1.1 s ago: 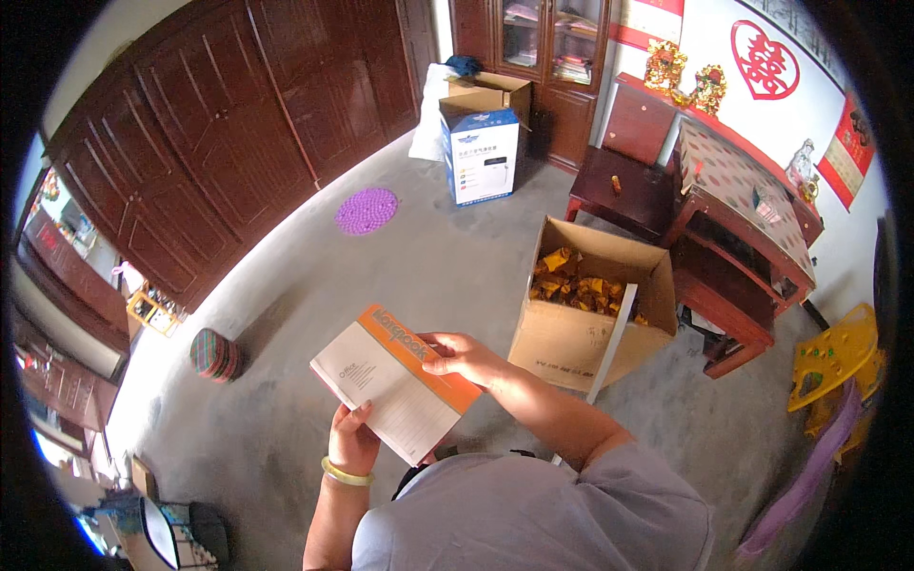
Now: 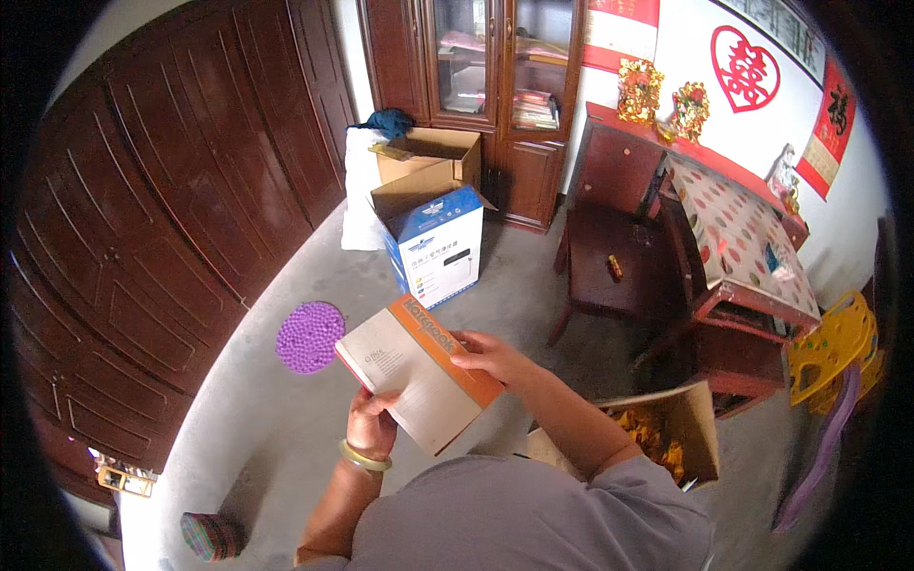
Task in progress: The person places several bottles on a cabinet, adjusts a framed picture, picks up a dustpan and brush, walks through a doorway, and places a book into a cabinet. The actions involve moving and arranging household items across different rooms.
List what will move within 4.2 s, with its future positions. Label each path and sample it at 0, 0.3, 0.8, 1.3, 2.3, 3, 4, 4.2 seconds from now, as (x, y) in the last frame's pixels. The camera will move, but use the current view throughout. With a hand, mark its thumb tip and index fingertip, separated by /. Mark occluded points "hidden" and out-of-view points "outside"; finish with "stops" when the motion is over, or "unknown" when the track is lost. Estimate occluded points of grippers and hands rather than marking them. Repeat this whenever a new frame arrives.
orange and white notebook: (420, 373) (437, 285) (456, 177) (476, 148) (481, 126) (477, 122) (517, 110) (517, 114)
wood-framed glass cabinet door: (541, 64) (541, 64) (541, 64) (541, 64) (539, 65) (544, 58) (593, 75) (604, 82)
left hand: (394, 397)/(394, 366) (415, 296)/(416, 278) (441, 182)/(441, 176) (465, 150)/(462, 147) (474, 126)/(471, 127) (473, 123)/(469, 124) (513, 110)/(512, 110) (513, 114)/(513, 114)
right hand: (452, 360)/(440, 340) (481, 280)/(475, 276) (517, 206)/(520, 204) (527, 158)/(528, 149) (499, 112)/(496, 107) (508, 119)/(506, 115) (536, 140)/(536, 134) (540, 149)/(541, 146)

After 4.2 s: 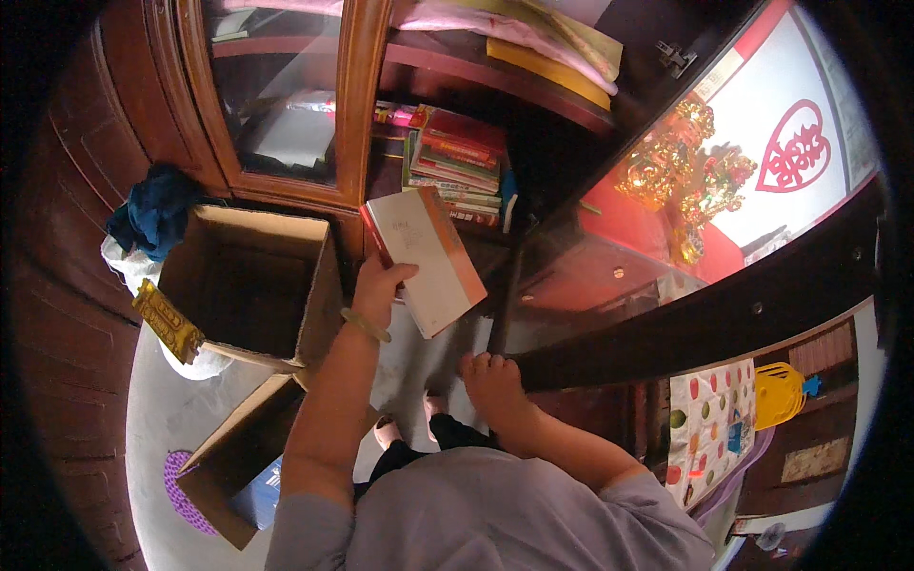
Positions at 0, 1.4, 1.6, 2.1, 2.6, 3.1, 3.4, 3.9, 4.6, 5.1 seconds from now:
orange and white notebook: (424, 260) (491, 186) (508, 177) (538, 164) (535, 161) (518, 167) (516, 173) (514, 173) (512, 197) (512, 197)
wood-framed glass cabinet door: (693, 236) (676, 261) (676, 261) (676, 261) (676, 261) (676, 261) (676, 261) (676, 261) (676, 261) (698, 254)
left hand: (412, 266)/(410, 247) (493, 192)/(490, 183) (518, 184)/(510, 176) (518, 177)/(525, 184) (482, 206)/(488, 216) (466, 216)/(471, 228) (470, 223)/(471, 233) (465, 235)/(466, 239) (422, 276)/(423, 278) (446, 313)/(444, 309)
right hand: (476, 374)/(480, 363) (477, 250)/(501, 216) (505, 235)/(523, 207) (544, 188)/(558, 174) (541, 178)/(555, 162) (523, 190)/(532, 178) (514, 191)/(526, 185) (497, 190)/(524, 183) (425, 334)/(431, 308) (515, 412)/(510, 392)

